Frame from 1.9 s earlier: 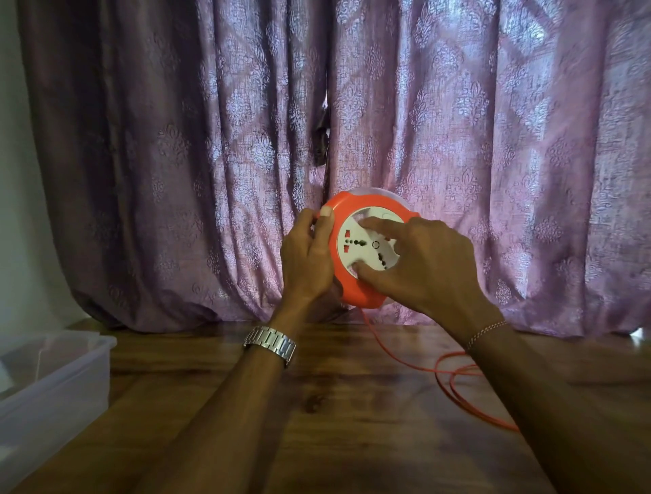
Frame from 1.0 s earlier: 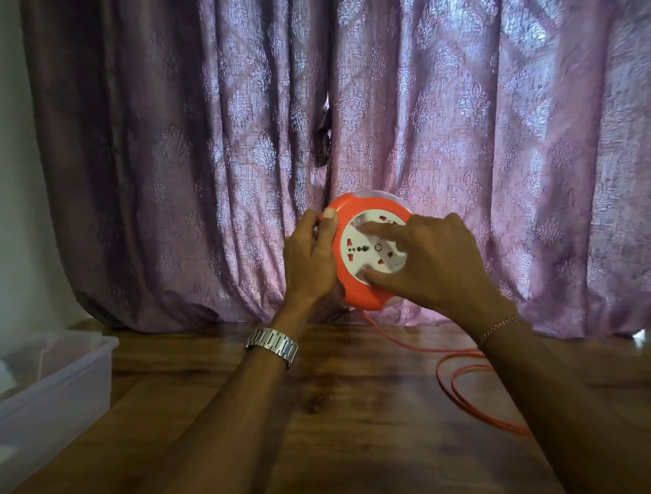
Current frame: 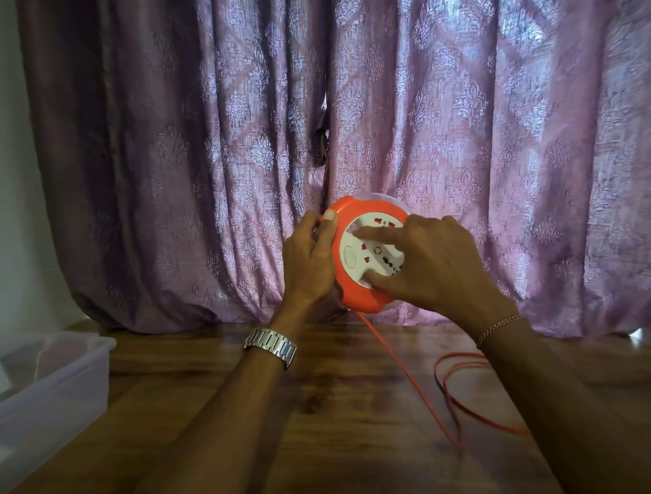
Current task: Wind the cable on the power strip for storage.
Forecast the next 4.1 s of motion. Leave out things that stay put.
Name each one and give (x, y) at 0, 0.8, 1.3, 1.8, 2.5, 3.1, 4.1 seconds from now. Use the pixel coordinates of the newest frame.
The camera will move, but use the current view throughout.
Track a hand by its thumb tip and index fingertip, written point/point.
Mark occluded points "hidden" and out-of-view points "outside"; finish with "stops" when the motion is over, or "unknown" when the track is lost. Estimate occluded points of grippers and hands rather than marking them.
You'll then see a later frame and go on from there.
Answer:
right hand: (366, 273)/(359, 229) (385, 268)/(347, 250) (380, 256)/(363, 249) (386, 260)/(347, 253) (391, 261)/(361, 264) (361, 271)/(358, 225) (371, 271)/(356, 227)

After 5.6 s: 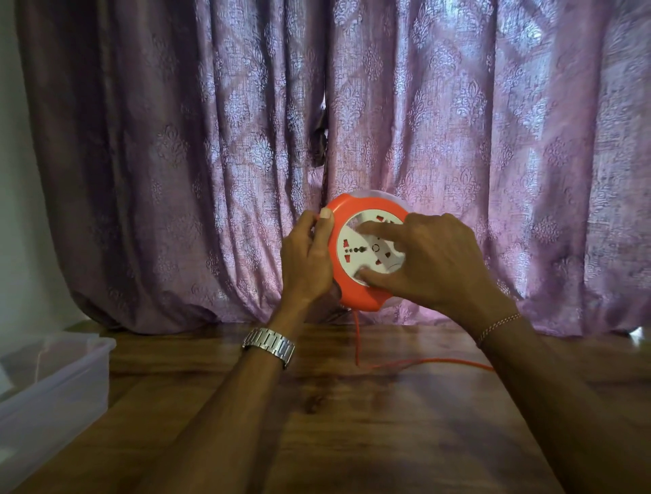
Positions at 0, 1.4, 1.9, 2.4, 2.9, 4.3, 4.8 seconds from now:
right hand: (359, 270)/(361, 224) (352, 261)/(369, 219) (391, 272)/(351, 265) (354, 263)/(363, 216) (377, 257)/(362, 254) (398, 264)/(350, 259) (362, 273)/(355, 226)

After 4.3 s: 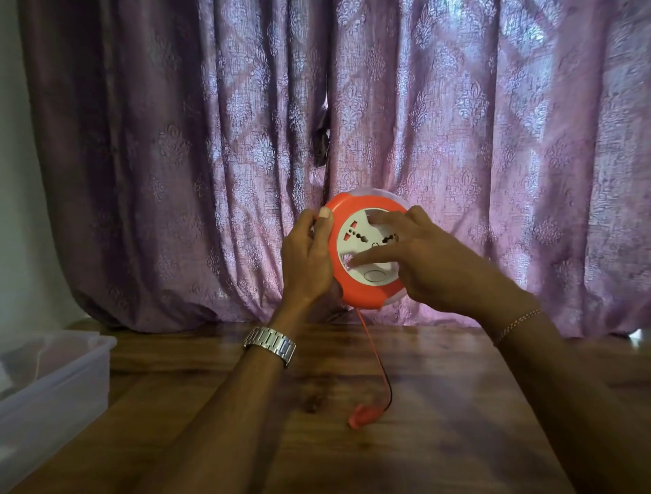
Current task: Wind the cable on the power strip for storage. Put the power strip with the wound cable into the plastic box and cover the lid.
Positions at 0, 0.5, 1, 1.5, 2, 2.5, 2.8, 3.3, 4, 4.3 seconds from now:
round orange and white power strip reel: (372, 247) (377, 250) (370, 249) (378, 250) (379, 254) (375, 253) (363, 245) (357, 272) (210, 312) (139, 329)
left hand: (327, 207)/(332, 233) (330, 209)/(329, 237) (326, 208)/(326, 237) (333, 211)/(333, 237) (333, 210)/(332, 238) (327, 212)/(333, 236) (308, 209)/(322, 230) (286, 243)/(306, 262) (63, 320)/(56, 326) (53, 387)/(22, 377)
right hand: (400, 264)/(352, 259) (364, 272)/(357, 226) (371, 263)/(372, 238) (391, 276)/(359, 271) (383, 275)/(354, 239) (356, 267)/(361, 220) (393, 246)/(417, 210) (356, 287)/(364, 271) (200, 322)/(228, 299) (119, 337)/(160, 312)

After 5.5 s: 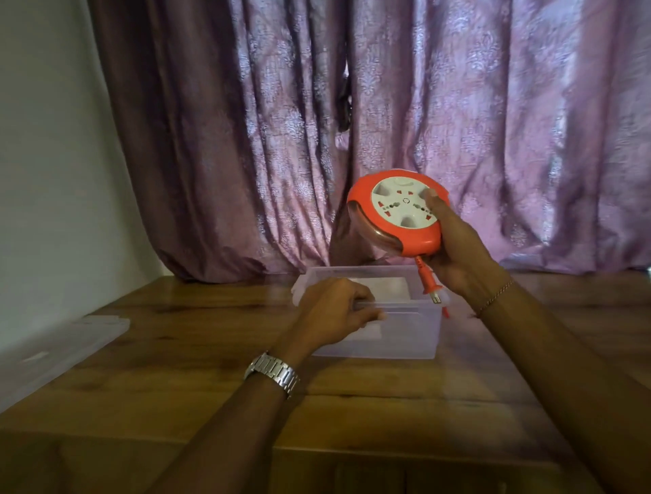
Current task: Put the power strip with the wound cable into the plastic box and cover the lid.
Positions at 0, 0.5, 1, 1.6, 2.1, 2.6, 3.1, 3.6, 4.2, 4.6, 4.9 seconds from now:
round orange and white power strip reel: (401, 209) (407, 244) (393, 300) (391, 306) stops
clear plastic box with red latches: (371, 314) (406, 317) stops
clear plastic lid: (49, 355) (49, 355) (49, 355) (49, 355) (49, 355) (49, 355) (50, 348) (170, 263) (355, 236) (403, 270) (403, 282)
left hand: (385, 307)/(367, 312) (414, 304)/(398, 293) (395, 308)/(384, 305) (392, 311)/(382, 288) (181, 331)/(155, 304) outside outside (77, 269)/(83, 277) (285, 223)/(285, 221) (335, 260)/(346, 268) (337, 272)/(354, 272)
right hand: (422, 196)/(409, 204) (418, 225)/(409, 225) (395, 288)/(391, 293) (396, 282)/(409, 263) (201, 300)/(206, 280) (76, 334)/(96, 311) (99, 305)/(104, 307) (249, 210)/(222, 230) (411, 226)/(409, 227) (459, 255)/(450, 257) (461, 263)/(452, 267)

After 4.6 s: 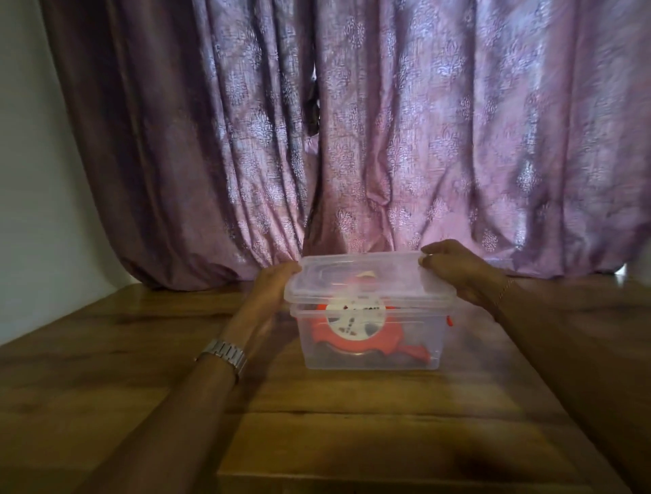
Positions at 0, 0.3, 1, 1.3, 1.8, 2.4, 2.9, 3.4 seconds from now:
round orange and white power strip reel: (355, 316) (355, 316) (355, 316) (355, 316) (355, 316) (302, 317) (97, 342) outside
clear plastic box with red latches: (372, 327) (372, 327) (372, 327) (372, 327) (372, 327) (317, 330) (116, 350) outside
clear plastic lid: (369, 278) (370, 291) (370, 292) (368, 292) (368, 292) (313, 293) (103, 313) outside
left hand: (298, 269)/(309, 277) (301, 281)/(317, 280) (308, 290)/(312, 291) (306, 286)/(299, 297) (299, 282)/(288, 292) (251, 286)/(243, 302) (10, 326)/outside outside
right hand: (424, 262)/(416, 265) (427, 270)/(419, 274) (418, 277)/(419, 294) (417, 273)/(449, 294) (412, 268)/(450, 288) (370, 274)/(374, 278) (160, 279)/(190, 279) (32, 287)/(75, 293)

